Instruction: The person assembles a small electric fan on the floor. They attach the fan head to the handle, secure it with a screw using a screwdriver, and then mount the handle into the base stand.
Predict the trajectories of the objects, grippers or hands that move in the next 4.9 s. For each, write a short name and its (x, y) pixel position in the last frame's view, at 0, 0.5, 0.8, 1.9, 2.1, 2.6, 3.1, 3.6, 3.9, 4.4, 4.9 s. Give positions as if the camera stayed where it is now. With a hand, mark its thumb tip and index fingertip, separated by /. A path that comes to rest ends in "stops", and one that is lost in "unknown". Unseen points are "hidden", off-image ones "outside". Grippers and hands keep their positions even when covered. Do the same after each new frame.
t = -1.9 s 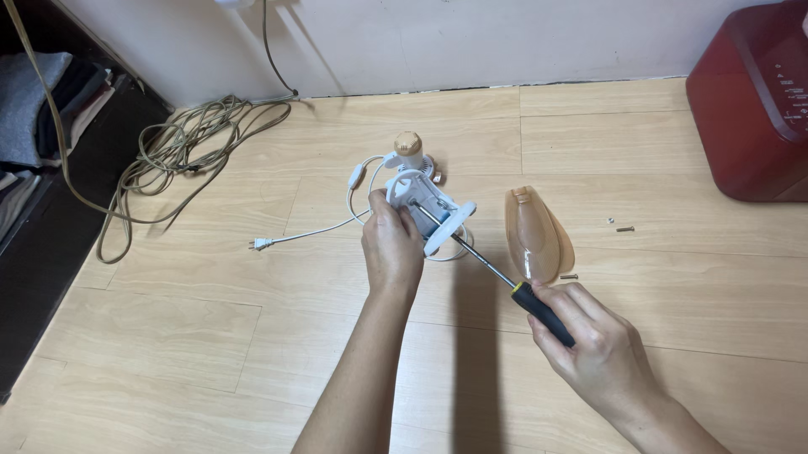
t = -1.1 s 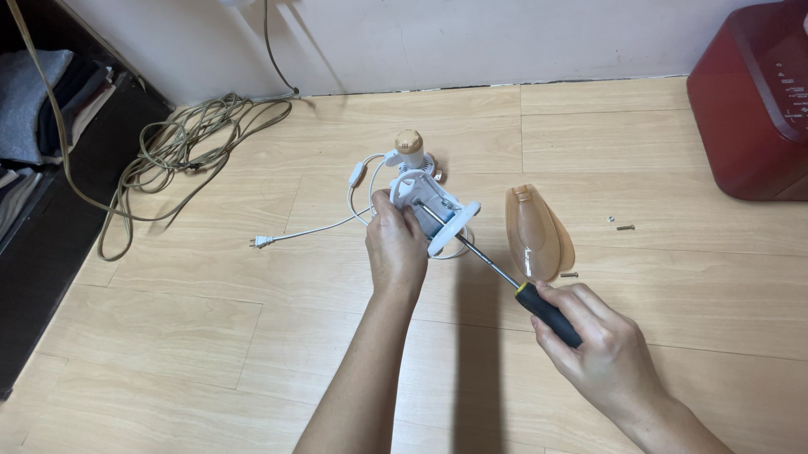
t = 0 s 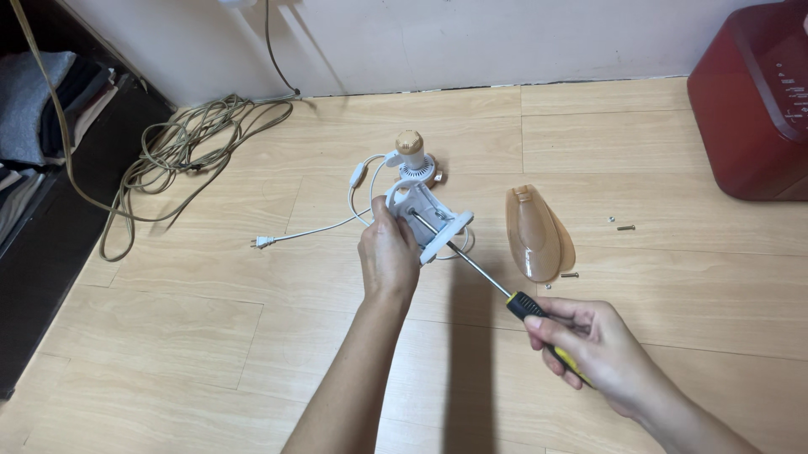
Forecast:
white clamp base: (428, 219) (423, 216) (426, 224) (423, 212) (417, 222) (415, 223) (407, 223) (402, 233) (396, 241) (385, 242) (382, 241)
black and yellow screwdriver: (519, 304) (520, 292) (518, 304) (517, 297) (512, 303) (514, 311) (506, 314) (506, 318) (513, 307) (495, 319) (492, 316)
left hand: (398, 216)/(391, 204) (396, 220)/(389, 211) (398, 226)/(391, 214) (397, 207)/(370, 183) (342, 177)/(397, 180) (381, 179)/(403, 185) (373, 176)/(391, 181) (373, 185)/(404, 197) (376, 181)/(398, 196) (367, 177)/(388, 195) (364, 183)/(386, 204)
right hand: (530, 323)/(519, 328) (534, 312)/(540, 288) (518, 328)/(528, 306) (529, 326)/(531, 286) (526, 337)/(525, 304) (521, 342)/(532, 293) (514, 345)/(513, 314) (510, 344)/(512, 320) (532, 342)/(531, 293) (505, 353)/(510, 305) (504, 343)/(504, 312)

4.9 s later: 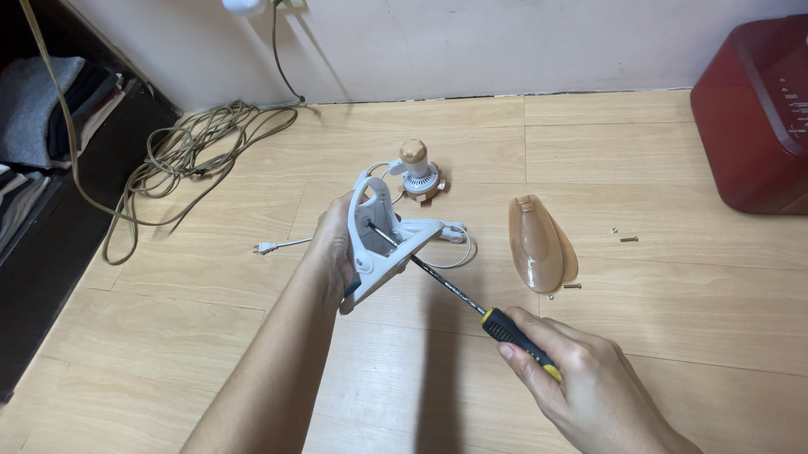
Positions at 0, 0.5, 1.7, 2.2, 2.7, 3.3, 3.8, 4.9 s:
white clamp base: (384, 243) (380, 235) (475, 275) (492, 310) (482, 238) (475, 241) (477, 248) (495, 291)
black and yellow screwdriver: (492, 320) (497, 304) hidden hidden hidden hidden hidden hidden
left hand: (367, 186)/(388, 207) (358, 171)/(386, 191) (481, 205)/(469, 220) (491, 366)/(491, 251) (520, 276)/(436, 221) (518, 275)/(456, 239) (508, 273)/(477, 247) (519, 317)/(492, 268)
right hand: (504, 348)/(504, 317) (511, 334)/(507, 295) (535, 242)/(482, 264) (493, 262)/(475, 271) (482, 252)/(506, 248) (493, 238)/(506, 267) (470, 263)/(514, 275) (499, 304)/(491, 264)

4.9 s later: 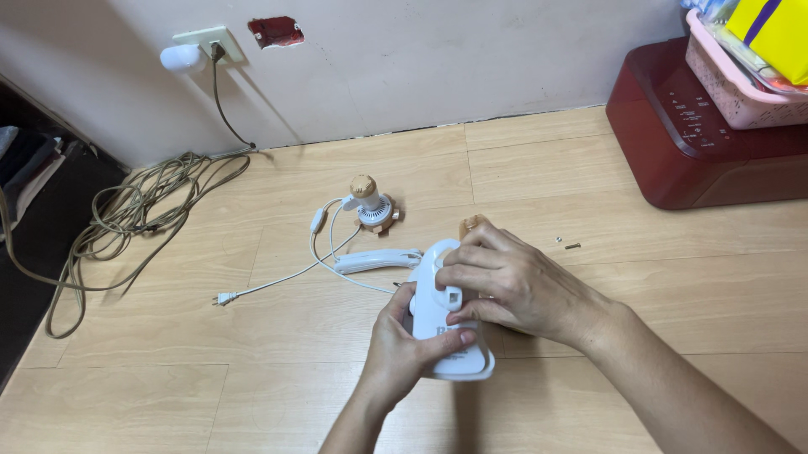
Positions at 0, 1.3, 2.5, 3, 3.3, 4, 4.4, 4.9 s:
white clamp base: (447, 315) (405, 273) (467, 347) (429, 284) (436, 283) (423, 296) (437, 296) (441, 296)
white curved fan handle: (376, 260) hidden (350, 238) (304, 233) (317, 239) (301, 224) (295, 221) (311, 223)
left hand: (472, 337)/(446, 292) (402, 251)/(392, 250) (383, 264)/(389, 239) (350, 224)/(366, 235) (363, 230)/(385, 231) (372, 234)/(374, 222) (365, 230)/(370, 223) (376, 243)/(373, 225)
right hand: (449, 327)/(438, 289) (417, 244)/(405, 233) (468, 349)/(482, 318) (418, 295)/(435, 277) (422, 287)/(444, 274) (413, 294)/(429, 294) (429, 289)/(442, 292) (435, 289)/(448, 291)

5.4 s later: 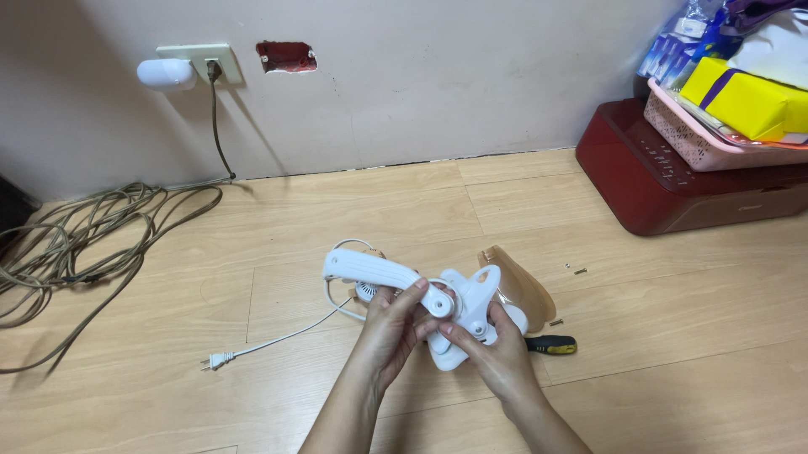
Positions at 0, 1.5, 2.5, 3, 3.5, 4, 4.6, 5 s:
white clamp base: (470, 315) (500, 358) (504, 357) (509, 366) (505, 362) (497, 353) (487, 355) (490, 359)
white curved fan handle: (388, 275) (419, 280) (432, 289) (445, 292) (434, 288) (422, 287) (414, 288) (423, 290)
left hand: (420, 280)/(425, 279) (450, 298)/(428, 296) (465, 310)/(447, 297) (468, 324)/(452, 309) (464, 316)/(447, 307) (466, 313)/(441, 296) (469, 326)/(442, 300) (475, 328)/(447, 306)
right hand: (449, 326)/(459, 306) (493, 358)/(504, 358) (508, 349)/(511, 349) (505, 360)/(514, 350) (504, 353)/(514, 348) (498, 345)/(504, 342) (488, 354)/(490, 348) (493, 357)/(496, 353)

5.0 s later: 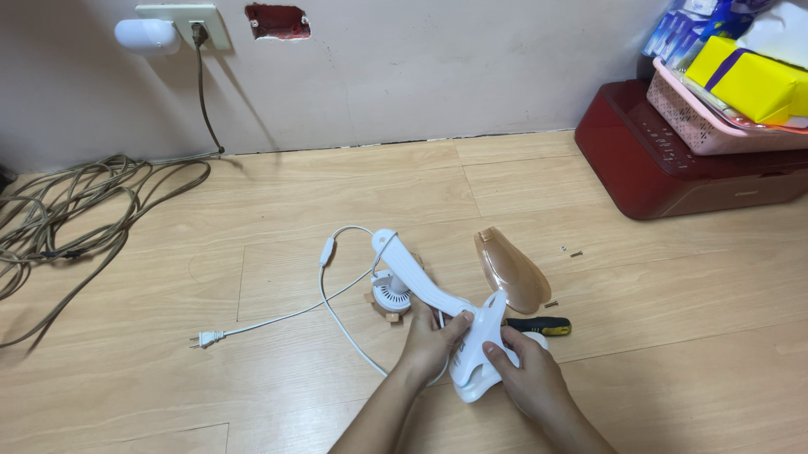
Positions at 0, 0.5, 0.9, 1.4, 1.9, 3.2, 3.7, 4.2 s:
white clamp base: (482, 346) (500, 355) (495, 364) (488, 351) (619, 290) (671, 353) (646, 366) (697, 361)
white curved fan handle: (415, 276) (426, 285) (429, 289) (422, 282) (426, 267) (439, 307) (450, 309) (458, 304)
white and tan fan motor head with cord: (393, 293) (393, 293) (393, 293) (393, 293) (393, 293) (393, 293) (393, 293) (411, 302)
left hand: (468, 315)/(439, 292) (484, 328)/(466, 306) (487, 330)/(465, 310) (468, 312)/(465, 304) (469, 266)/(480, 271) (479, 337)/(460, 326) (488, 340)/(469, 332) (414, 339)/(361, 289)
right hand: (485, 343)/(487, 339) (497, 355)/(503, 347) (488, 369)/(497, 353) (491, 341)/(498, 337) (535, 280)/(531, 276) (518, 361)/(496, 332) (491, 359)/(487, 310) (508, 352)/(498, 334)

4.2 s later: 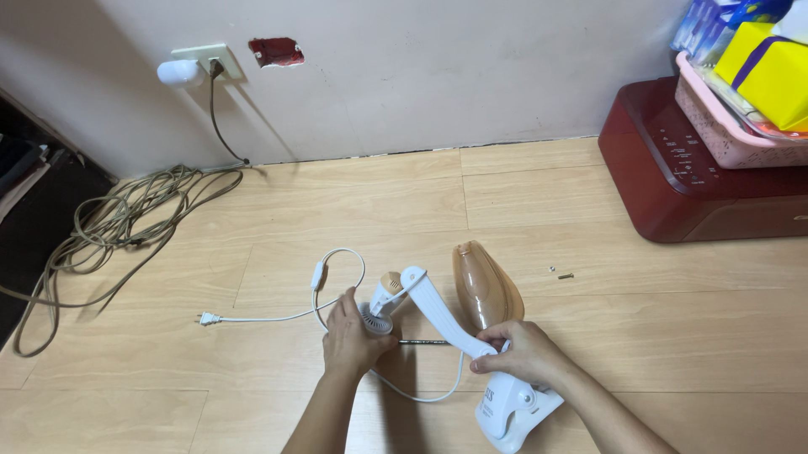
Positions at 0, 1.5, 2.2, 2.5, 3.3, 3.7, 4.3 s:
white curved fan handle: (438, 315) (433, 307) (457, 201) (393, 148) (297, 250) (333, 251) (350, 277)
white and tan fan motor head with cord: (380, 309) (327, 254) (289, 236) (232, 199) (200, 163) (165, 136) (159, 121)
left hand: (393, 342)/(351, 291) (326, 275)/(299, 209) (233, 200)/(266, 197) (218, 245)/(244, 197) (164, 186)/(232, 175) (125, 165)/(219, 154) (159, 178)/(232, 152)
right hand: (476, 371)/(479, 351) (459, 344)/(468, 327) (509, 174)/(506, 178) (456, 126)/(437, 152) (310, 293)/(330, 242) (331, 294)/(352, 260) (309, 231)/(359, 194)

